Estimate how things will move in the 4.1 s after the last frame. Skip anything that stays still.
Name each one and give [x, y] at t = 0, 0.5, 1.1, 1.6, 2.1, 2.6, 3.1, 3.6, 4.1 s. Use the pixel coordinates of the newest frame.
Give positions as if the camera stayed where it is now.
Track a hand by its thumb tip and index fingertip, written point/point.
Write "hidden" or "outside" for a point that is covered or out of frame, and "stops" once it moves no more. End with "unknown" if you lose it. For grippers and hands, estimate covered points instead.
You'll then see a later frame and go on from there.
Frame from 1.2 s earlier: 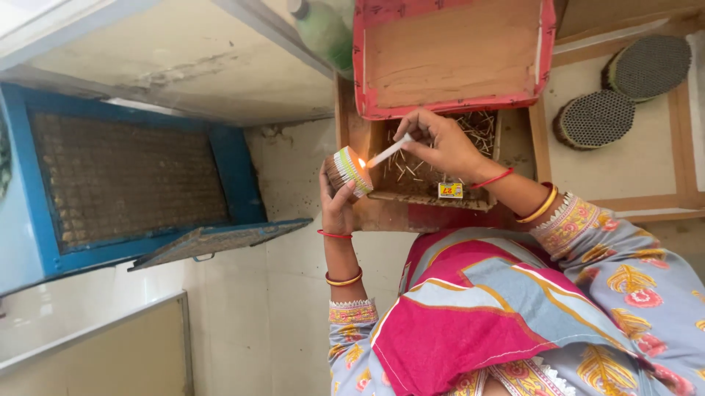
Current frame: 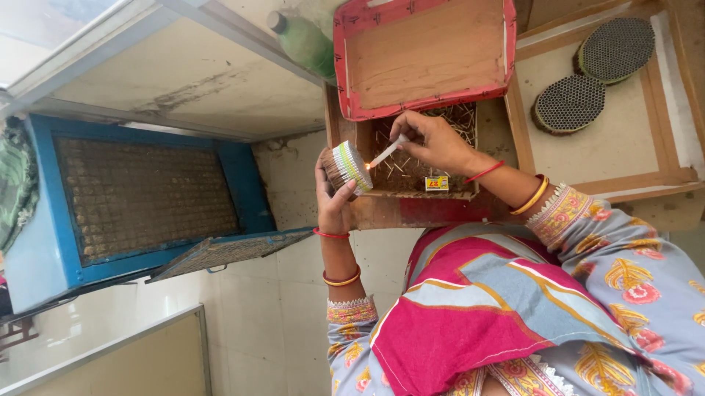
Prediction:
white candle: [388, 151] [385, 139] [351, 120] [379, 97] [388, 135] [384, 143] [381, 152] [384, 162] [376, 148]
round bundle of small cones with green band: [346, 168] [348, 168] [377, 167] [375, 170] [348, 167] [342, 164] [336, 163] stops
left hand: [352, 183]/[329, 149] [354, 183]/[331, 148] [378, 176]/[379, 147] [365, 181]/[371, 153] [340, 171]/[329, 148] [340, 170]/[325, 146] [338, 168]/[321, 146] stops
right hand: [399, 146]/[398, 135] [398, 134]/[397, 124] [369, 119]/[379, 100] [397, 99]/[405, 81] [403, 134]/[403, 117] [396, 140]/[394, 122] [397, 147]/[392, 130] [397, 156]/[391, 141] [387, 142]/[383, 126]

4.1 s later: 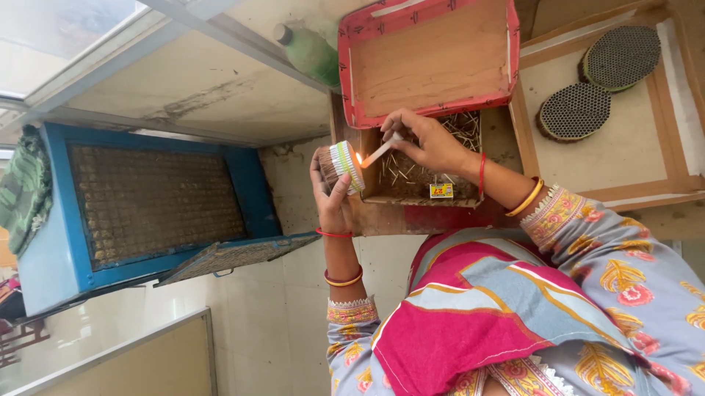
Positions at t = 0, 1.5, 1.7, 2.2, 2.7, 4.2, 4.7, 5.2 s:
white candle: [381, 151] [381, 161] [376, 135] [377, 149] [373, 129] [372, 132] [378, 153] [373, 123]
right hand: [392, 144]/[388, 129] [393, 150]/[387, 134] [389, 131]/[387, 114] [391, 143]/[384, 127] [388, 125]/[387, 107] [384, 126]/[381, 101] [394, 145]/[386, 119] [387, 118]/[384, 94]

